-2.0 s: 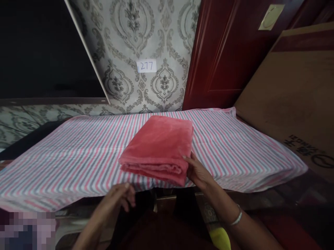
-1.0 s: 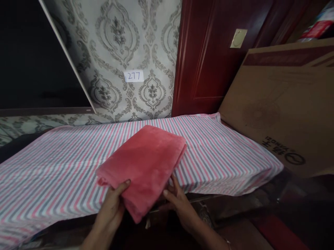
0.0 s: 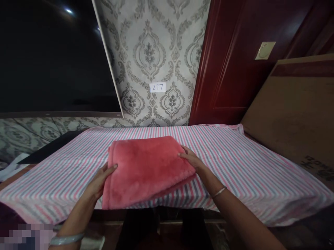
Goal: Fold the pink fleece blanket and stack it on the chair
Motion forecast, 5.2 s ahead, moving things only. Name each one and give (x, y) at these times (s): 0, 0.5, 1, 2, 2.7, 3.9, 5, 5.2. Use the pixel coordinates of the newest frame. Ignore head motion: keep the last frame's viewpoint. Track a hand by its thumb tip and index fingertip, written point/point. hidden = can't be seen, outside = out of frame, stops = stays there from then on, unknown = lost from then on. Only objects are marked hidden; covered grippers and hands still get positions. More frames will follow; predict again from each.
pink fleece blanket: (146, 170) (149, 163) (149, 162) (152, 164) (152, 164) (152, 164) (155, 176) (154, 176)
right hand: (177, 154)/(176, 146) (180, 157)/(183, 152) (178, 150)/(182, 140) (158, 151)/(161, 144) (159, 150)/(161, 143) (171, 159)/(171, 150) (183, 189)/(189, 172) (188, 187)/(187, 174)

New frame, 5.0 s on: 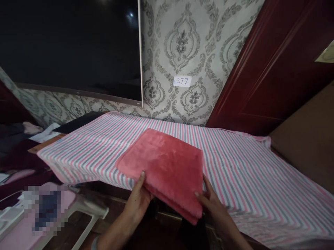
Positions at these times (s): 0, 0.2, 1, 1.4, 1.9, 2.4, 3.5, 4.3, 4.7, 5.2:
pink fleece blanket: (166, 168) (166, 168) (154, 177) (157, 164) (173, 156) stops
left hand: (146, 168)/(148, 165) (153, 170)/(150, 165) (130, 165)/(133, 163) (136, 142)/(137, 138) (153, 140)/(151, 142) (152, 146)/(147, 148) (174, 136)/(170, 130) (168, 134)/(163, 128) (167, 133)/(163, 128) (175, 131)/(172, 124)
right hand: (196, 188)/(201, 173) (201, 187)/(199, 174) (170, 147)/(170, 150) (183, 139)/(181, 140) (200, 158)/(199, 156) (192, 162)/(201, 152) (179, 138)/(181, 134) (178, 138)/(181, 133) (178, 137)/(180, 132) (193, 134)/(189, 131)

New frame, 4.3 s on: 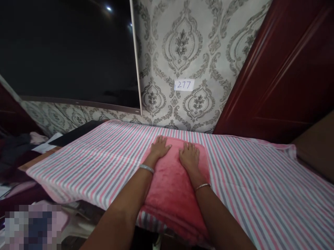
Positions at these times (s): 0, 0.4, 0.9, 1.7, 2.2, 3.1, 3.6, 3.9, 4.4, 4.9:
left hand: (170, 145)/(165, 138) (169, 144)/(165, 138) (178, 143)/(175, 133) (180, 150)/(180, 142) (167, 144)/(166, 137) (177, 185)/(177, 169) (157, 175)/(156, 160) (156, 173)/(156, 159) (181, 208)/(181, 184) (165, 196)/(162, 176)
right hand: (182, 150)/(185, 144) (182, 149)/(184, 143) (200, 146)/(195, 141) (192, 151)/(192, 145) (192, 151)/(192, 145) (183, 179)/(180, 166) (181, 179)/(181, 166) (183, 181)/(182, 168) (182, 206)/(180, 186) (181, 203)/(180, 185)

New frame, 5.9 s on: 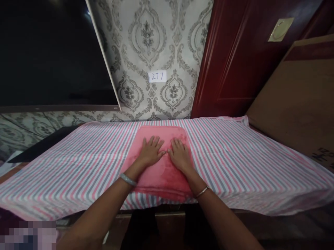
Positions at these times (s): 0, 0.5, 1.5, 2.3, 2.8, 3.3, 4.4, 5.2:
pink fleece blanket: (160, 160) (160, 160) (160, 160) (160, 160) (160, 160) (160, 160) (160, 156) (156, 121)
left hand: (165, 150)/(164, 140) (160, 151)/(157, 141) (156, 134)/(154, 129) (152, 141)/(151, 135) (152, 156)/(152, 146) (151, 155)/(151, 145) (164, 179)/(163, 164) (138, 103)/(137, 94)
right hand: (170, 148)/(172, 139) (168, 152)/(171, 142) (166, 136)/(169, 130) (168, 137)/(172, 131) (169, 136)/(172, 130) (193, 159)/(195, 150) (192, 166)/(192, 156) (179, 162)/(183, 146)

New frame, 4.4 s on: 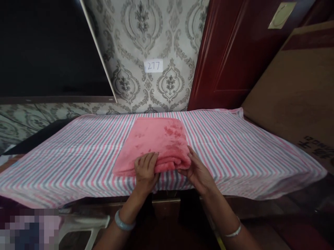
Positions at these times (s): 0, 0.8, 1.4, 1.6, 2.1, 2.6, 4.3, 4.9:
pink fleece blanket: (154, 144) (149, 105) (159, 142) (164, 151) (165, 150) (160, 153) (164, 154) (167, 152)
left hand: (159, 166)/(158, 153) (129, 87)/(129, 79) (121, 115)/(123, 116) (134, 135)/(133, 137) (137, 143)/(136, 140) (132, 137)/(131, 141) (132, 135)/(131, 136) (137, 132)/(138, 135)
right hand: (186, 154)/(186, 144) (173, 150)/(178, 136) (195, 123)/(188, 126) (188, 134)/(187, 136) (191, 138)/(190, 135) (175, 134)/(174, 126) (152, 127)/(150, 128) (153, 127)/(151, 128)

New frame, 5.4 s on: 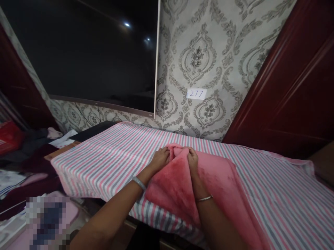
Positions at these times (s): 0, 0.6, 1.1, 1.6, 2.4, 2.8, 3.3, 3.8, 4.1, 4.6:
pink fleece blanket: (202, 189) (202, 188) (200, 187) (198, 183) stops
left hand: (171, 155)/(172, 156) (172, 149)/(171, 155) (169, 152)/(169, 152) (167, 144)/(168, 139) (178, 165)/(175, 153) (180, 165)/(175, 152) (179, 167)/(175, 153) (177, 192)/(179, 174) (177, 183)/(177, 170) (228, 165)/(238, 167)
right hand: (186, 151)/(184, 151) (184, 151)/(182, 151) (175, 154)/(173, 146) (167, 160)/(167, 150) (181, 159)/(181, 149) (211, 162)/(211, 155) (214, 175)/(215, 164) (214, 206)/(215, 187) (228, 198)/(225, 182) (238, 179)/(232, 175)

